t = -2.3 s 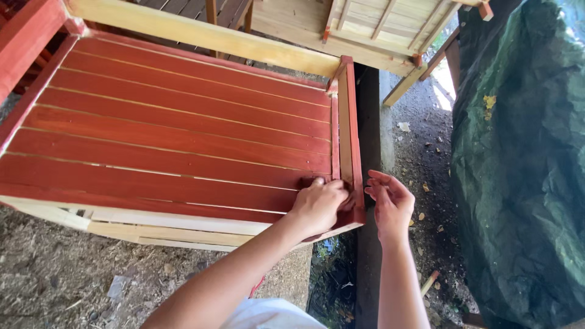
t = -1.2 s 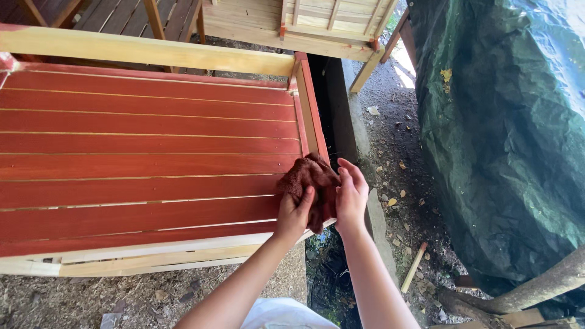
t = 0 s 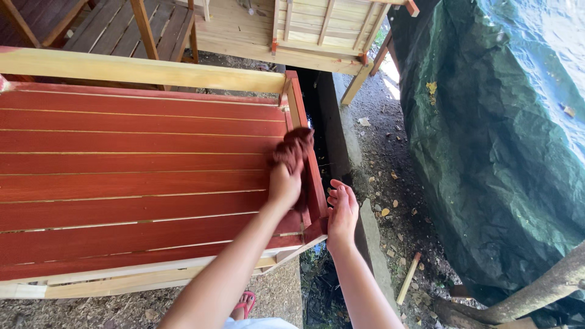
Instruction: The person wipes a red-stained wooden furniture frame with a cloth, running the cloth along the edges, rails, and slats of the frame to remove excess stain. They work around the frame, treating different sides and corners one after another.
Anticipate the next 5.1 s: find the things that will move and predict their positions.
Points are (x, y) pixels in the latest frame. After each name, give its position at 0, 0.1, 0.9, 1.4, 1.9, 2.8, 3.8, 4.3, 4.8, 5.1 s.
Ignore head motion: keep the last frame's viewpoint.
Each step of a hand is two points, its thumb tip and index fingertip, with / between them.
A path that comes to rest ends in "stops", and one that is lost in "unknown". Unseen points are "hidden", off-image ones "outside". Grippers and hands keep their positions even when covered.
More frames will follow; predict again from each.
reddish-brown stained cloth: (293, 155) (299, 186) (287, 155) (288, 161) (279, 100) (283, 121) (276, 125) (277, 129) (266, 132) (278, 93)
left hand: (303, 158)/(295, 168) (309, 192)/(300, 201) (305, 157)/(299, 165) (303, 160)/(302, 165) (295, 97)/(288, 101) (292, 111)/(287, 115) (276, 117)/(285, 90) (236, 108)/(234, 99) (263, 116)/(277, 122) (287, 97)/(276, 85)
right hand: (341, 187)/(333, 181) (340, 188)/(332, 182) (341, 190)/(337, 182) (337, 193)/(330, 187) (333, 200)/(333, 193) (332, 201)/(337, 193) (304, 99)/(270, 106) (285, 98)/(287, 85) (307, 106)/(310, 94) (316, 134)/(317, 123)

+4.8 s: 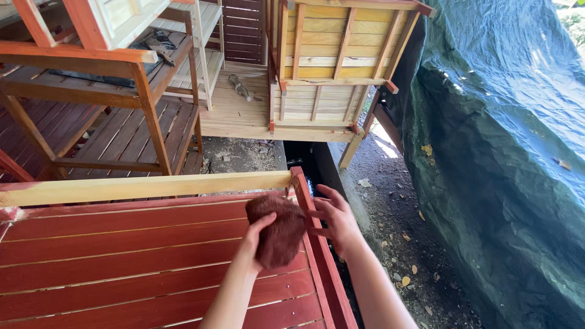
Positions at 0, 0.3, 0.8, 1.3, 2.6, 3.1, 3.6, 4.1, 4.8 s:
reddish-brown stained cloth: (277, 230) (285, 186) (295, 196) (296, 189) (289, 195) (293, 218) (287, 202) (292, 193) (315, 195)
left hand: (274, 216)/(286, 217) (294, 189)/(281, 178) (296, 205)/(295, 186) (294, 200)/(295, 180) (288, 199)/(288, 183) (294, 222)/(292, 213) (291, 210)/(289, 199) (291, 196)/(290, 186) (326, 193)/(319, 177)
right hand: (317, 203)/(318, 189) (328, 227)/(328, 215) (317, 231)/(323, 217) (313, 234)/(321, 217) (310, 233)/(313, 221) (313, 234)/(315, 221) (312, 236)/(314, 223) (315, 235)/(317, 221) (333, 225)/(342, 195)

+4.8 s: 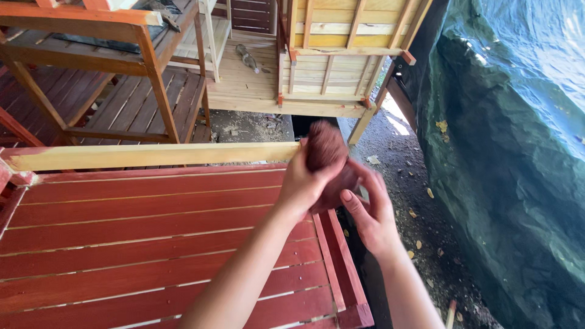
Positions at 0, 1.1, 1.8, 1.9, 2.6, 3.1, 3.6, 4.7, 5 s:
reddish-brown stained cloth: (327, 164) (303, 144) (325, 221) (328, 232) (337, 281) (394, 316) (360, 305) (324, 328) outside
left hand: (340, 163)/(332, 146) (272, 235)/(277, 228) (300, 242)/(309, 236) (305, 241)/(312, 235) (312, 297)/(318, 287) (321, 310)/(325, 299) (315, 299)/(321, 289) (302, 320)/(308, 311) (310, 316)/(314, 307)
right hand: (345, 196)/(356, 165) (297, 160)/(301, 127) (320, 256)/(326, 237) (326, 269)/(328, 250) (347, 307)/(326, 285) outside/(395, 303) (347, 303)/(377, 284) (322, 311)/(342, 296) outside/(369, 314)

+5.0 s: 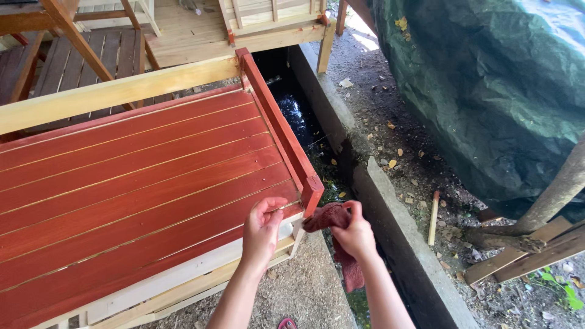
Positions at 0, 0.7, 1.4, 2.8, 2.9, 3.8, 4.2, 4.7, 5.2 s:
reddish-brown stained cloth: (336, 228) (324, 202) (312, 215) (306, 201) (305, 205) (313, 196) (272, 135) (304, 200) (310, 203)
left hand: (282, 210)/(285, 203) (270, 213)/(274, 202) (281, 202)/(284, 193) (260, 162)/(254, 153) (258, 163)/(252, 154) (259, 169)/(258, 155) (261, 172)/(263, 158) (262, 168)/(261, 156) (263, 165)/(263, 153)
right hand: (329, 227)/(343, 204) (309, 206)/(321, 206) (307, 216)/(316, 216) (304, 203)/(305, 197) (302, 206)/(302, 202) (312, 200)/(313, 178) (266, 125)/(269, 110) (295, 195)/(293, 180) (302, 196)/(300, 183)

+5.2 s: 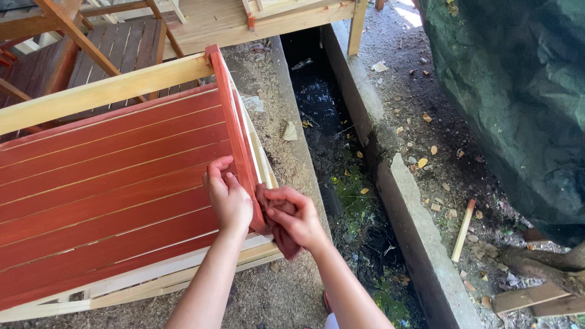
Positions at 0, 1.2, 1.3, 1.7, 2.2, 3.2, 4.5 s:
reddish-brown stained cloth: (277, 219) (237, 114) (247, 157) (245, 125) (249, 152) (253, 163) (229, 87)
left hand: (229, 175)/(230, 162) (186, 173)/(186, 165) (187, 162)/(186, 153) (195, 153)/(193, 143) (200, 157)/(197, 147) (199, 156)/(195, 146) (184, 135)/(180, 127)
right hand: (269, 211)/(268, 196) (229, 110)/(229, 94) (242, 154)/(238, 135) (232, 112)/(231, 101) (238, 144)/(235, 134) (243, 161)/(239, 152) (223, 70)/(225, 65)

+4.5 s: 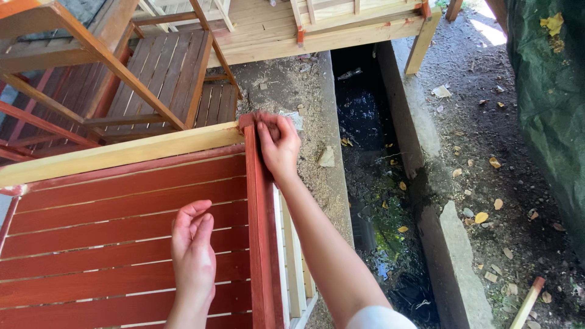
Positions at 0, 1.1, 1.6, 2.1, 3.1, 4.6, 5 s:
reddish-brown stained cloth: (266, 146) (278, 169) (285, 179) (280, 166) (269, 133) outside (296, 245)
left hand: (208, 218)/(205, 204) (203, 209)/(199, 198) (200, 214)/(195, 201) (210, 214)/(206, 202) (203, 242)/(200, 229) (223, 323)/(218, 303) (234, 271)/(229, 255)
right hand: (262, 126)/(265, 121) (268, 135)/(267, 132) (270, 149)/(273, 145) (266, 136)/(268, 132) (260, 104)/(265, 93) (263, 328)/(263, 316) (258, 233)/(261, 223)

